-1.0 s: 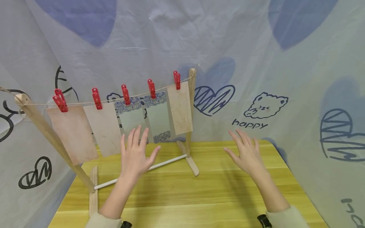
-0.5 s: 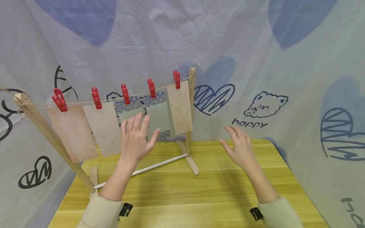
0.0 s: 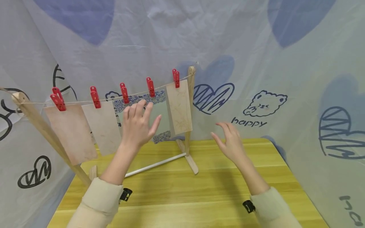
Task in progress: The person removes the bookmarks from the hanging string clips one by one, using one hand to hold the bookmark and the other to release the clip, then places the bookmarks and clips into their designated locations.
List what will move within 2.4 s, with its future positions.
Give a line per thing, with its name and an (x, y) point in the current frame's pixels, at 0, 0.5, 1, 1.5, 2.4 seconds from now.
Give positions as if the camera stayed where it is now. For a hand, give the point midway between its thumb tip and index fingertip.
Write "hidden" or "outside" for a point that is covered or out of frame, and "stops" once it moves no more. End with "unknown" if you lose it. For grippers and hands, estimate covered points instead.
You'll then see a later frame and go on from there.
left hand: (156, 110) (163, 99) (169, 88) (173, 79) (177, 72)
right hand: (211, 128) (204, 125) (199, 123) (197, 120) (191, 114)

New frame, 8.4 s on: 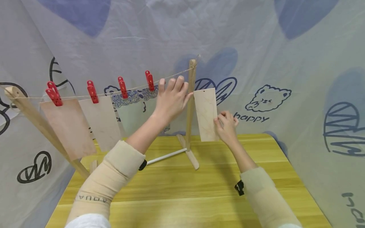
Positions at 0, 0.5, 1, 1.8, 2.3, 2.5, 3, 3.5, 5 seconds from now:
cream paper bookmark: (206, 115) (211, 122) (214, 131) (215, 147) (215, 154) (214, 157) (213, 164) (214, 168) (212, 172)
left hand: (187, 92) (187, 113) (187, 130) (189, 146) (186, 154) (186, 155) (186, 161) (188, 165) (189, 170)
right hand: (212, 119) (215, 126) (218, 134) (218, 148) (218, 153) (217, 156) (216, 161) (216, 164) (216, 167)

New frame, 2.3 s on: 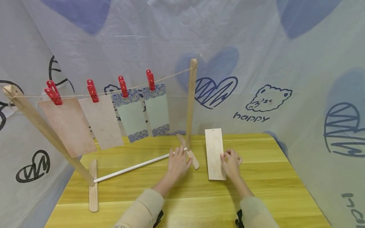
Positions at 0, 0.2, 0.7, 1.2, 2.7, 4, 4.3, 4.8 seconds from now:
cream paper bookmark: (215, 154) (214, 157) (214, 164) (214, 168) (212, 172) stops
left hand: (187, 154) (187, 155) (187, 161) (188, 165) (189, 170) (189, 170) (189, 168) (188, 158)
right hand: (218, 153) (217, 156) (217, 161) (217, 164) (216, 167) (215, 168) (215, 168) (217, 161)

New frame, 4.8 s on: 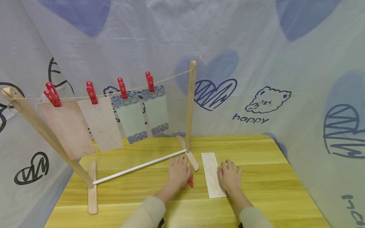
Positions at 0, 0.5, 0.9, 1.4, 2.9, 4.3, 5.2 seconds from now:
left hand: (187, 159) (182, 147) (177, 137) (171, 125) (155, 95) (152, 78) (150, 78)
right hand: (217, 163) (213, 157) (210, 150) (205, 142) (187, 127) (176, 119) (167, 113)

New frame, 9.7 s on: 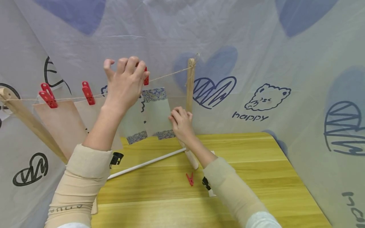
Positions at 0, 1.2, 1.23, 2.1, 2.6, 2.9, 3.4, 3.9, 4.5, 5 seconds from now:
pale green bookmark with blue patterned ends: (159, 113) (177, 116) (178, 116) (191, 118) (196, 122) (200, 124) (206, 128) (211, 133) (214, 142) (216, 149)
red clothespin: (147, 77) (148, 78) (148, 78) (154, 95) (159, 108) (163, 115) (165, 124) (168, 133) (170, 143) (172, 150)
left hand: (147, 71) (149, 77) (149, 78) (156, 94) (161, 105) (164, 111) (166, 120) (169, 128) (171, 138) (172, 144)
right hand: (169, 117) (185, 120) (186, 120) (197, 124) (202, 127) (205, 129) (211, 132) (215, 136) (219, 142) (220, 147)

